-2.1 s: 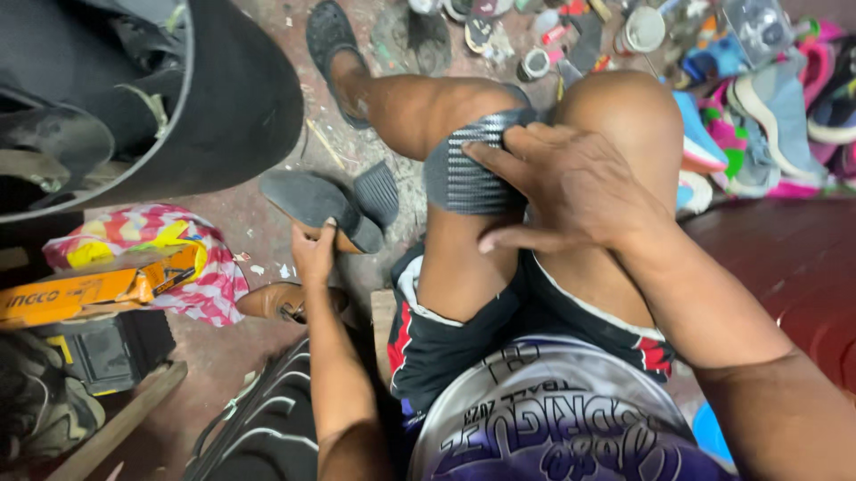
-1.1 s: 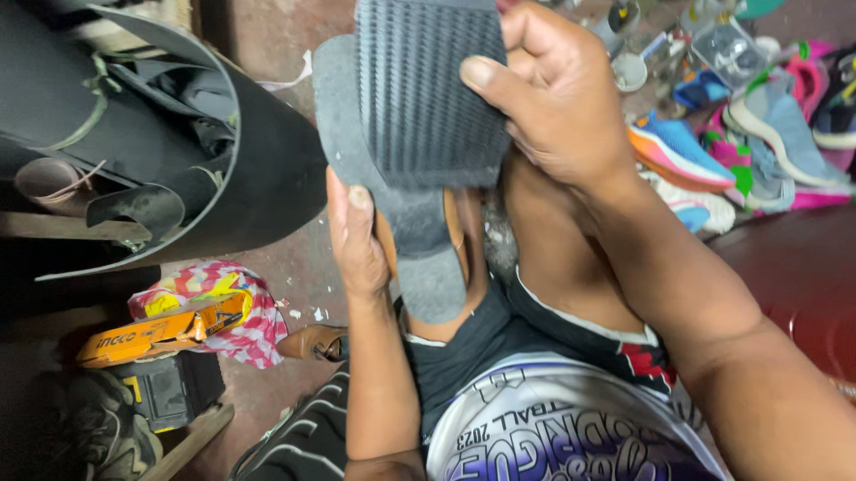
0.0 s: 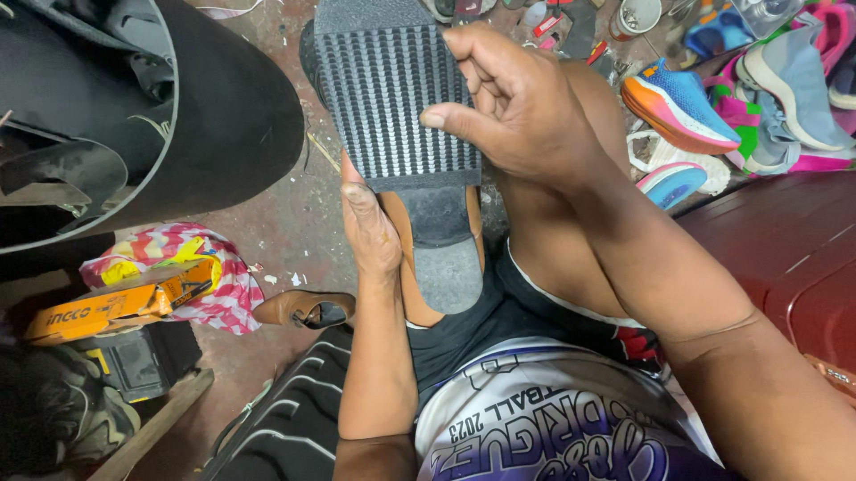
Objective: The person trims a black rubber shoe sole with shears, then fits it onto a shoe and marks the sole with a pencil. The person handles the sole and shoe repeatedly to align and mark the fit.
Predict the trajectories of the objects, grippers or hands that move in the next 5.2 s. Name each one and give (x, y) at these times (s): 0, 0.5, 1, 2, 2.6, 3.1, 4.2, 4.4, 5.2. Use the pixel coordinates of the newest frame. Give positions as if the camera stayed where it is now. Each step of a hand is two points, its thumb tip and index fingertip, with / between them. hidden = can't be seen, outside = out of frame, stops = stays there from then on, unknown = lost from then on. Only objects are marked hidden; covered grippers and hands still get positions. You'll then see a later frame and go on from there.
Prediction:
black ribbed rubber half sole: (395, 88) (394, 96) (392, 113) (391, 118) (370, 125) (370, 137) (384, 144) (402, 174) (447, 221)
brown leather shoe: (424, 187) (426, 188) (422, 192) (421, 191) (406, 194) (406, 202) (415, 214) (422, 207) (428, 200)
left hand: (343, 189)/(365, 118) (402, 188)/(372, 121) (399, 192)/(370, 129) (389, 179)/(361, 120) (374, 176)/(349, 120) (376, 190)/(352, 132) (389, 203)/(351, 139) (413, 238)/(357, 143) (400, 218)/(359, 189)
right hand: (431, 125)/(425, 58) (429, 132)/(432, 58) (440, 200)/(434, 42) (440, 206)/(428, 105) (439, 188)/(469, 167) (442, 201)/(477, 175) (436, 219)/(412, 146) (457, 228)/(447, 152) (476, 241)/(487, 199)

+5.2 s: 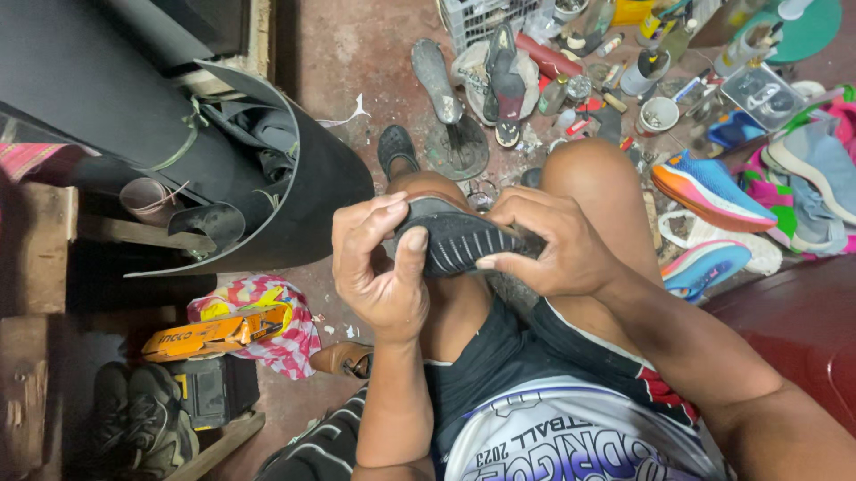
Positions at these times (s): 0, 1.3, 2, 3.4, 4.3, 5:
black ribbed rubber half sole: (461, 240) (469, 168) (473, 160) (488, 203) (519, 239) (538, 237)
brown leather shoe: (448, 224) (483, 207) (486, 208) (466, 186) (511, 229) (539, 261)
left hand: (425, 228)/(400, 208) (464, 157)/(434, 122) (477, 155)/(470, 131) (492, 210)/(471, 168) (531, 267)/(513, 207) (547, 247)/(529, 203)
right hand: (488, 265)/(495, 231) (496, 204)/(513, 173) (493, 215)/(491, 162) (508, 212)/(512, 165) (537, 225)/(551, 214) (539, 219)/(547, 178)

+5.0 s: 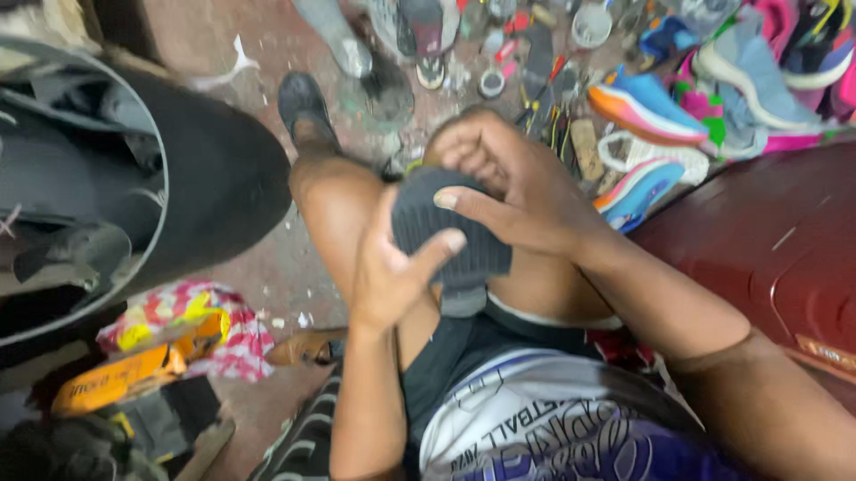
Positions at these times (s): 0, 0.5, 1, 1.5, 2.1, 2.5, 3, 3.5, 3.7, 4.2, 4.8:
black ribbed rubber half sole: (449, 227) (363, 149) (385, 146) (393, 127) (372, 120) (231, 157) (180, 192) (196, 187) (215, 171) (367, 129) (379, 187)
brown leather shoe: (455, 254) (390, 207) (410, 213) (420, 196) (409, 192) (343, 230) (304, 250) (318, 251) (329, 242) (399, 185) (367, 174)
left hand: (461, 237)/(434, 185) (368, 155)/(353, 117) (403, 202)/(381, 149) (411, 192)/(395, 143) (391, 186)/(372, 139) (269, 226)/(274, 138) (227, 253)/(222, 147) (250, 258)/(245, 148) (263, 239)/(262, 144) (390, 188)/(358, 129) (331, 218)/(298, 171)
right hand: (446, 207)/(446, 155) (409, 228)/(384, 139) (419, 216)/(399, 162) (438, 179)/(413, 133) (499, 140)/(483, 78) (490, 182)/(475, 108) (479, 224)/(464, 159) (469, 230)/(456, 166) (471, 239)/(458, 175) (414, 163)/(406, 105) (420, 206)/(420, 175)

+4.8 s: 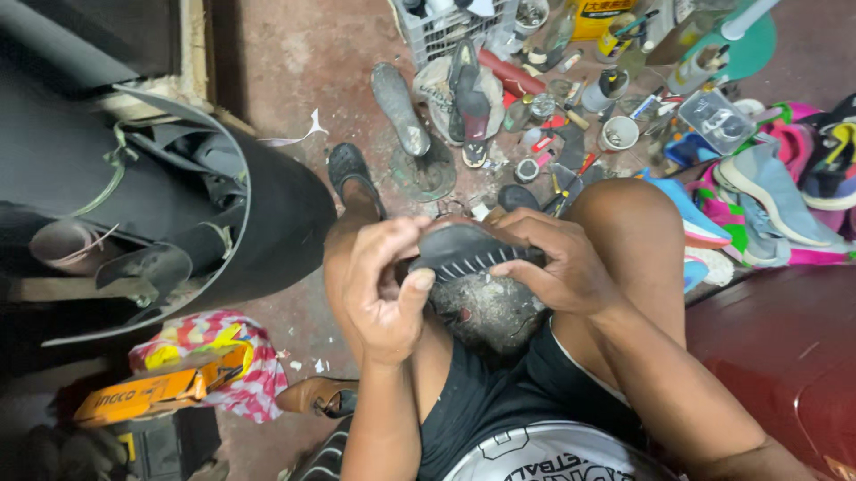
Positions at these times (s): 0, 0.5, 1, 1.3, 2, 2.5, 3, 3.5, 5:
black ribbed rubber half sole: (471, 253) (492, 299) (528, 441) (471, 365) (414, 342) (411, 344) (418, 330) (415, 329) (465, 390)
brown leather shoe: (461, 240) (487, 259) (527, 319) (475, 337) (443, 384) (439, 386) (443, 371) (439, 370) (424, 330)
left hand: (438, 277)/(412, 232) (443, 317)/(423, 303) (460, 465)/(434, 435) (415, 381)/(396, 361) (373, 306)/(368, 294) (375, 315)/(373, 298) (386, 299)/(399, 297) (388, 304)/(401, 295) (471, 386)/(457, 341)
right hand: (496, 273)/(500, 245) (519, 288)/(505, 267) (543, 364)/(534, 337) (501, 367)/(495, 331) (425, 363)/(411, 350) (428, 367)/(416, 356) (438, 356)/(426, 344) (442, 347)/(430, 327) (481, 378)/(487, 370)

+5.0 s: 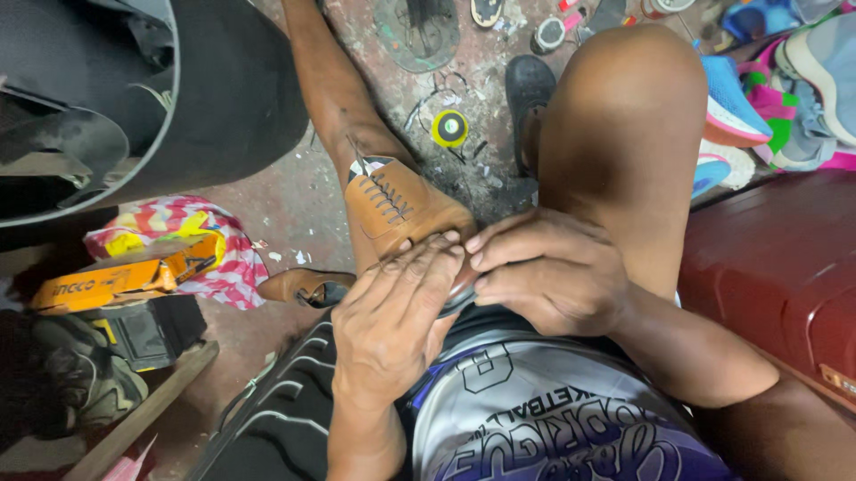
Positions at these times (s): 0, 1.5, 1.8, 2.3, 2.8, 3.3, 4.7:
black ribbed rubber half sole: (457, 303) (414, 183) (409, 179) (412, 183) (409, 178) (413, 162) (361, 174)
brown leather shoe: (412, 230) (424, 231) (421, 226) (426, 232) (423, 232) (430, 223) (382, 217)
left hand: (465, 298)/(452, 246) (395, 145)/(409, 140) (389, 140)/(406, 134) (400, 218)/(399, 171) (418, 227)/(419, 208) (424, 221)/(420, 194) (367, 202)/(362, 175)
right hand: (479, 291)/(487, 282) (429, 249)/(426, 186) (425, 242)/(417, 194) (426, 246)/(419, 195) (428, 237)/(412, 183) (447, 232)/(429, 176) (554, 99)/(526, 128)

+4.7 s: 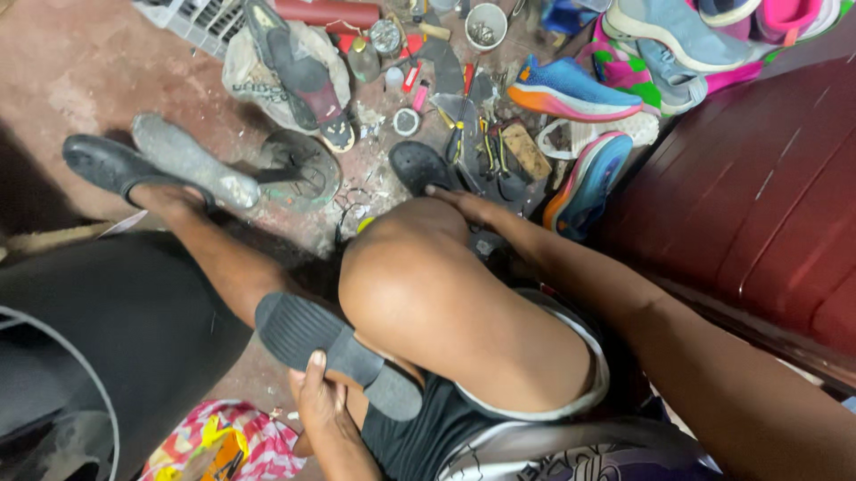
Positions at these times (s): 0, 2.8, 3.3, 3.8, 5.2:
black ribbed rubber half sole: (302, 334) (319, 374) (323, 386) (329, 363) (307, 379)
brown leather shoe: (342, 358) (363, 386) (368, 400) (376, 388) (370, 418)
left hand: (320, 356)/(304, 332) (345, 409)/(328, 385) (350, 414)/(331, 389) (354, 395)/(331, 373) (353, 426)/(329, 395)
right hand: (420, 182)/(417, 207) (426, 180)/(431, 202) (469, 134)/(477, 123) (469, 144)/(481, 139) (612, 86)/(594, 100)

